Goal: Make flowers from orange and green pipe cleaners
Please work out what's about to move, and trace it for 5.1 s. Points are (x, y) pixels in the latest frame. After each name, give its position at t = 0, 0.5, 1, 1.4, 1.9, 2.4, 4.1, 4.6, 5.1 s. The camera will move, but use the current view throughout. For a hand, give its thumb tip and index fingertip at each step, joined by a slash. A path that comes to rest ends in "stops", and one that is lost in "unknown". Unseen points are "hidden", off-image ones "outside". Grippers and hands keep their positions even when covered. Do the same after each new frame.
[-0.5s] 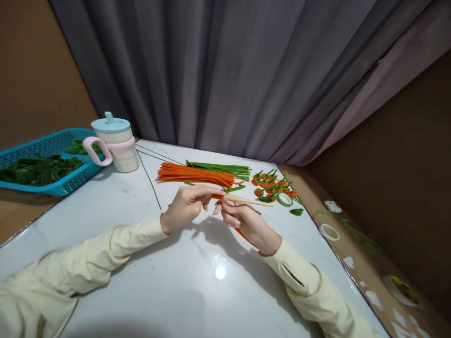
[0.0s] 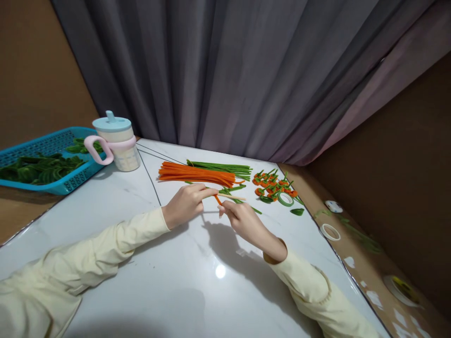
wooden stick: (229, 196) (240, 216) (239, 174) (248, 197) (234, 223) (253, 211) (227, 229) (228, 230) (210, 217)
orange pipe cleaner: (219, 201) (229, 204) (228, 186) (288, 218) (284, 234) (249, 209) (262, 251) (263, 251) (227, 233)
left hand: (197, 197)/(217, 192) (215, 200)/(221, 208) (213, 195)/(217, 184) (208, 195)/(230, 190) (207, 221)/(231, 220) (237, 209)/(252, 210) (211, 219)/(221, 223) (210, 218)/(221, 222) (200, 217)/(217, 219)
right hand: (224, 208)/(221, 217) (236, 201)/(228, 203) (239, 195)/(230, 196) (241, 206)/(239, 209) (247, 226)/(238, 226) (259, 211)/(262, 215) unknown

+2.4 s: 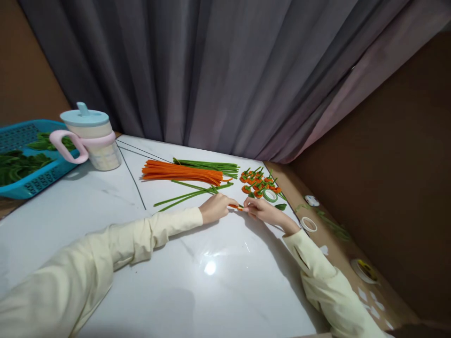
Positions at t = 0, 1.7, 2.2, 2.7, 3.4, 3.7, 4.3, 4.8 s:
wooden stick: (239, 207) (214, 227) (215, 227) (197, 216) (197, 191) (215, 181) (209, 173) (211, 196)
orange pipe cleaner: (235, 207) (246, 246) (248, 246) (213, 230) (195, 191) (198, 187) (206, 179) (204, 197)
left hand: (223, 207)/(239, 207) (197, 218)/(208, 221) (196, 217)/(207, 221) (186, 216)/(203, 217) (187, 193)/(199, 187) (186, 188)/(200, 178) (183, 189)/(202, 177) (194, 197)/(208, 200)

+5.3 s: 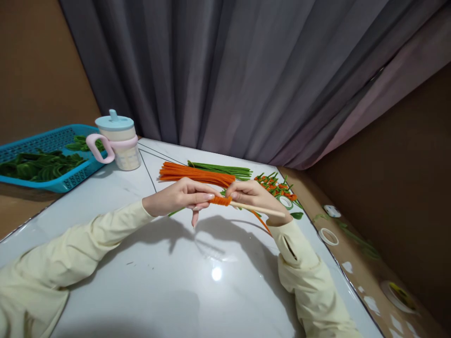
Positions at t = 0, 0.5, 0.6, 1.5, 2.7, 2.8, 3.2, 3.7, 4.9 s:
wooden stick: (243, 206) (227, 175) (225, 176) (221, 178) (224, 203) (223, 197) (213, 187) (225, 191) (234, 193)
orange pipe cleaner: (224, 200) (227, 205) (225, 210) (216, 180) (215, 194) (213, 189) (210, 181) (225, 179) (232, 182)
left hand: (216, 198)/(227, 200) (206, 182)/(215, 174) (202, 188)/(216, 178) (196, 189)/(212, 179) (210, 184)/(211, 187) (211, 178)/(207, 182) (209, 166)/(210, 168) (222, 162)/(217, 155) (222, 135)/(218, 158)
right hand: (228, 194)/(228, 202) (219, 178)/(218, 179) (216, 180)/(218, 184) (224, 191)/(219, 180) (219, 196)/(222, 191) (218, 191)/(221, 188) (216, 186)/(217, 184) (228, 179)/(235, 176) (238, 185)/(228, 192)

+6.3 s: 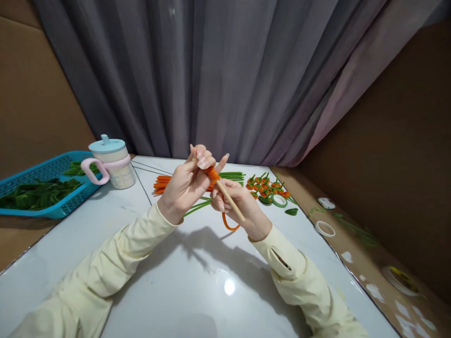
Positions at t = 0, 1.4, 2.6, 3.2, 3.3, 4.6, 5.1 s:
wooden stick: (222, 189) (210, 191) (209, 178) (220, 183) (220, 181) (216, 176) (218, 178)
orange pipe cleaner: (213, 176) (213, 185) (212, 183) (211, 175) (210, 174) (208, 172) (237, 211)
left hand: (201, 151)/(196, 158) (209, 154)/(211, 160) (218, 156)/(217, 165) (202, 159)/(204, 161) (201, 158)/(204, 161) (197, 156)/(199, 161) (218, 161)/(216, 169)
right hand: (219, 196)/(217, 193) (220, 181)/(223, 192) (208, 186)/(210, 197) (216, 180)/(218, 190) (215, 180)/(216, 191) (211, 180)/(214, 191) (220, 181)/(225, 179)

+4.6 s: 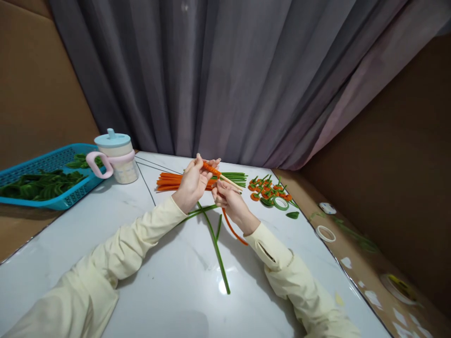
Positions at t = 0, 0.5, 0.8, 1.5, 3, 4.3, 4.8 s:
orange pipe cleaner: (214, 171) (241, 211) (214, 175) (224, 213) (218, 184) (213, 176) (215, 172)
left hand: (202, 154)/(204, 160) (225, 160)/(222, 168) (209, 151)/(209, 157) (229, 172)/(227, 174) (223, 164)/(221, 171) (206, 150)/(206, 159) (200, 149)/(201, 158)
right hand: (216, 179)/(218, 191) (225, 181)/(230, 179) (226, 179)/(233, 176) (216, 189)/(225, 190) (222, 186)/(229, 184) (223, 181)/(234, 181) (215, 187)/(224, 190)

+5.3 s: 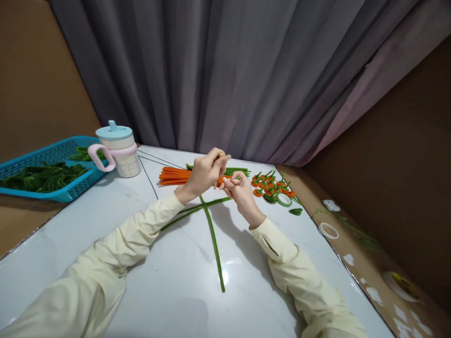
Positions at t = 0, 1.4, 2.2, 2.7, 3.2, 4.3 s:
orange pipe cleaner: (221, 178) (218, 168) (218, 170) (225, 170) hidden (218, 170)
left hand: (230, 157)/(225, 164) (207, 155)/(207, 156) (210, 147)/(210, 153) (220, 155)/(218, 160) (240, 182)/(240, 182) (209, 143)/(209, 150)

